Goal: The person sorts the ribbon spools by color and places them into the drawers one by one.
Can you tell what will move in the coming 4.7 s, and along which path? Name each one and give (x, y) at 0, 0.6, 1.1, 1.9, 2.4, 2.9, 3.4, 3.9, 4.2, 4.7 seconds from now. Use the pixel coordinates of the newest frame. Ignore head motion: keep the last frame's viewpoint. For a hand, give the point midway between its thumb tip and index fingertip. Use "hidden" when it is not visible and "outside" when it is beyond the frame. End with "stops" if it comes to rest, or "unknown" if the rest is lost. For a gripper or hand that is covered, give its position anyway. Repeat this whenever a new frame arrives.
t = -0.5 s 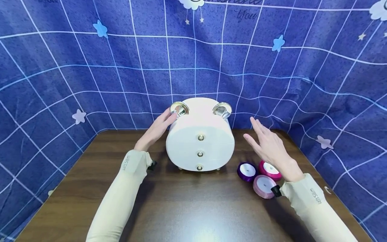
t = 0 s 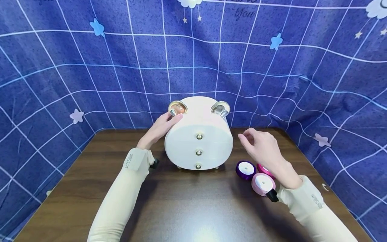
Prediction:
white top drawer with arched front: (199, 135) (199, 135) (198, 135) (199, 142) (200, 149) (199, 152) stops
purple ribbon spool: (246, 169) (246, 169) (246, 169) (246, 169) (246, 169) (246, 169) (246, 169) (246, 169) (243, 167) (242, 162)
right hand: (237, 137) (192, 142) (191, 137) (192, 151) (193, 161) (192, 168) (208, 168) (236, 149) (233, 165) (235, 162)

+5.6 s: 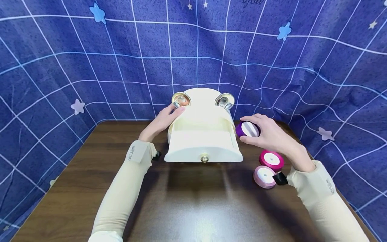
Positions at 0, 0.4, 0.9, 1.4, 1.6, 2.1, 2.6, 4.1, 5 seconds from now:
white top drawer with arched front: (204, 147) (204, 147) (204, 147) (204, 147) (204, 147) (204, 147) (203, 148) (203, 139) (202, 129)
purple ribbon spool: (248, 130) (232, 127) (212, 129) (204, 134) (204, 139) stops
right hand: (237, 130) (221, 127) (201, 129) (195, 133) (198, 126) (201, 169) (194, 164) (196, 150) (195, 137)

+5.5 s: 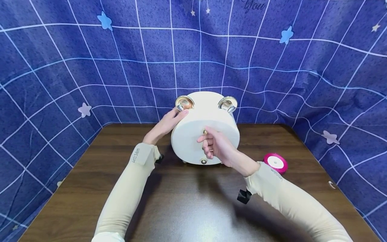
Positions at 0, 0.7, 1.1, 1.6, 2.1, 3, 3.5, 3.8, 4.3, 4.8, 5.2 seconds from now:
white middle drawer with rectangular front: (199, 148) (199, 148) (204, 148) (204, 148) (204, 149) (206, 152) (206, 157) (206, 160) (205, 164) stops
right hand: (198, 135) (206, 148) (196, 149) (196, 149) (197, 151) (198, 163) (197, 171) (198, 173) (197, 180) (201, 184) (243, 142)

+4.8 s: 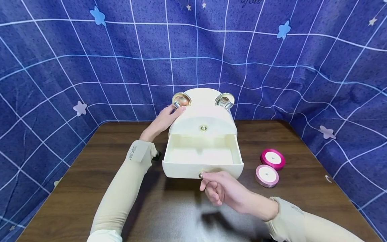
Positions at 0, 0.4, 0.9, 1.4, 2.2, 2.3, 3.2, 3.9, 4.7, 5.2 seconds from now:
hot pink ribbon spool: (273, 159) (272, 159) (271, 159) (271, 158) (263, 145) (262, 143) (232, 140) (211, 149) (210, 154) (210, 154)
right hand: (199, 182) (241, 139) (260, 146) (261, 154) (253, 140) (252, 139) (222, 135) (201, 147) (193, 187) (190, 181)

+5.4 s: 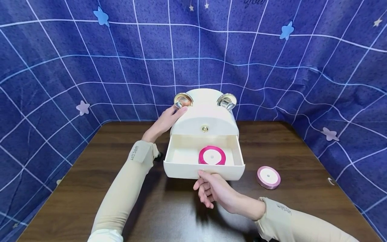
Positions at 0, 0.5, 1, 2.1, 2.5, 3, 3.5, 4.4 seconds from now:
white middle drawer with rectangular front: (204, 162) (204, 162) (205, 163) (205, 160) (205, 158) (205, 155) (205, 151) (205, 148)
right hand: (192, 181) (194, 181) (194, 182) (196, 178) (196, 176) (197, 171) (198, 164) (197, 155)

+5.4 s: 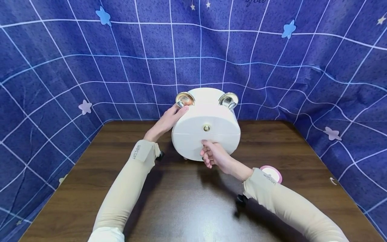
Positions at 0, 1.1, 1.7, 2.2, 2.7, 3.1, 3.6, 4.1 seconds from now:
white bottom drawer with curved front: (201, 157) (205, 157) (205, 160) (206, 165) (206, 170) (206, 173) stops
right hand: (198, 148) (197, 161) (199, 168) (198, 176) (198, 185) (198, 190) (199, 193) (226, 166)

